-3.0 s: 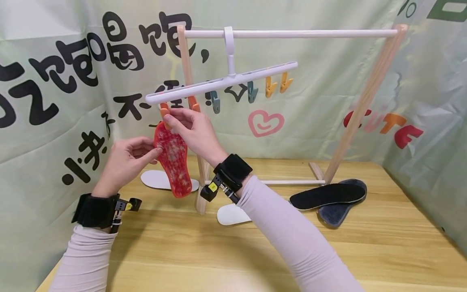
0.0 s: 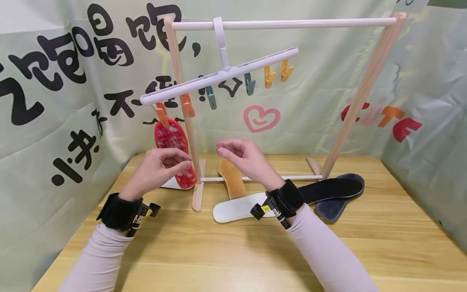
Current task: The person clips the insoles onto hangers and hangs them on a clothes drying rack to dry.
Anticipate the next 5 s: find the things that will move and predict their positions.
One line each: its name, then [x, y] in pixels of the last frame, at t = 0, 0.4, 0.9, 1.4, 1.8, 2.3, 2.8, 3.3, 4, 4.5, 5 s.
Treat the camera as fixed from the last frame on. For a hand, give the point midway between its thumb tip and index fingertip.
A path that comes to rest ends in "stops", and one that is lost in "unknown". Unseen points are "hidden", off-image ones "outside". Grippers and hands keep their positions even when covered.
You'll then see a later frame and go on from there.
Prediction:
left hand: [194, 165] [208, 167] [222, 166] [229, 164] [231, 162] [232, 160] [229, 162] [228, 167] [228, 172] [227, 180] [228, 181]
right hand: [220, 150] [230, 157] [236, 158] [242, 158] [245, 157] [242, 155] [243, 159] [244, 162] [244, 167] [241, 172] [242, 174]

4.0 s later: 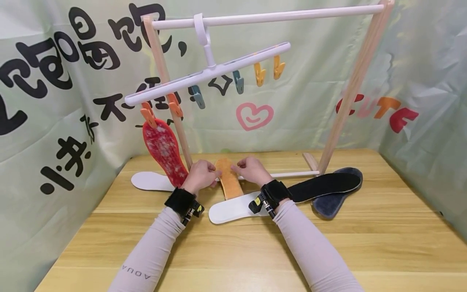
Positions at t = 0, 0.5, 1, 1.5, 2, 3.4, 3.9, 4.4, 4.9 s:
orange insole: [229, 179] [229, 179] [229, 179] [230, 178] [229, 175] [227, 168] [227, 166] [226, 165] [227, 162]
left hand: [223, 172] [221, 180] [223, 181] [224, 179] [224, 174] [222, 163] stops

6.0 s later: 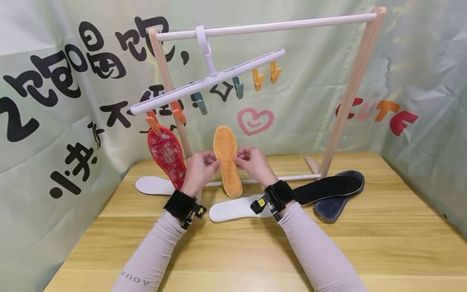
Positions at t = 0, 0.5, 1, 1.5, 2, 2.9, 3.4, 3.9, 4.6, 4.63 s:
orange insole: [228, 161] [227, 160] [227, 158] [227, 156] [226, 154] [223, 154] [218, 156] [215, 158] [211, 160] [211, 160]
left hand: [223, 162] [223, 161] [222, 160] [222, 158] [222, 155] [219, 155] [213, 157] [210, 159] [206, 160] [206, 160]
right hand: [238, 159] [237, 156] [238, 155] [238, 154] [237, 152] [234, 152] [229, 154] [226, 157] [223, 160] [223, 160]

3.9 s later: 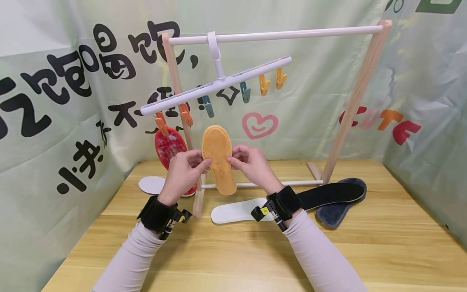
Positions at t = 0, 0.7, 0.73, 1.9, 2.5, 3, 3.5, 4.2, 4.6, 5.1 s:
orange insole: [220, 160] [216, 162] [216, 162] [211, 161] [206, 161] [205, 161] [203, 161] [197, 161] stops
left hand: [215, 161] [212, 162] [211, 162] [207, 160] [202, 160] [200, 160] [199, 160] [193, 159] stops
right hand: [231, 159] [227, 162] [227, 162] [225, 154] [213, 139] [200, 126] [189, 116] [183, 109] stops

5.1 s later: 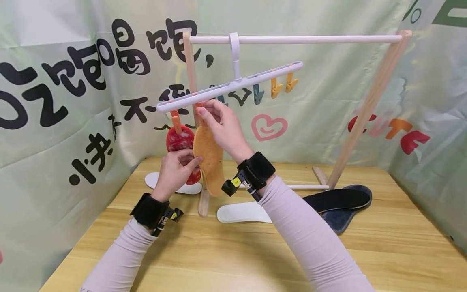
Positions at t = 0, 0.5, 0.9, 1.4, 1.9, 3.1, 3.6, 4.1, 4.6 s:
orange insole: [209, 160] [212, 161] [212, 160] [213, 160] [213, 159] [213, 157] [212, 155] [215, 154] [216, 152]
right hand: [201, 108] [203, 107] [203, 107] [204, 108] [204, 109] [204, 108] [205, 108] [211, 112] [219, 121]

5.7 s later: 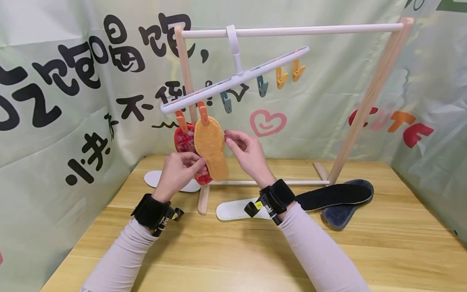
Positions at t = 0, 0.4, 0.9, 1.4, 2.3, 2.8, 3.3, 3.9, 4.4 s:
white insole with dark edge: [153, 178] [153, 178] [153, 178] [153, 178] [153, 178] [153, 178] [173, 181] [172, 180] [169, 178]
left hand: [209, 163] [212, 165] [216, 168] [213, 173] [190, 178] [173, 182] [162, 190] [161, 185] [163, 183]
right hand: [229, 137] [229, 145] [227, 157] [223, 162] [221, 167] [221, 167] stops

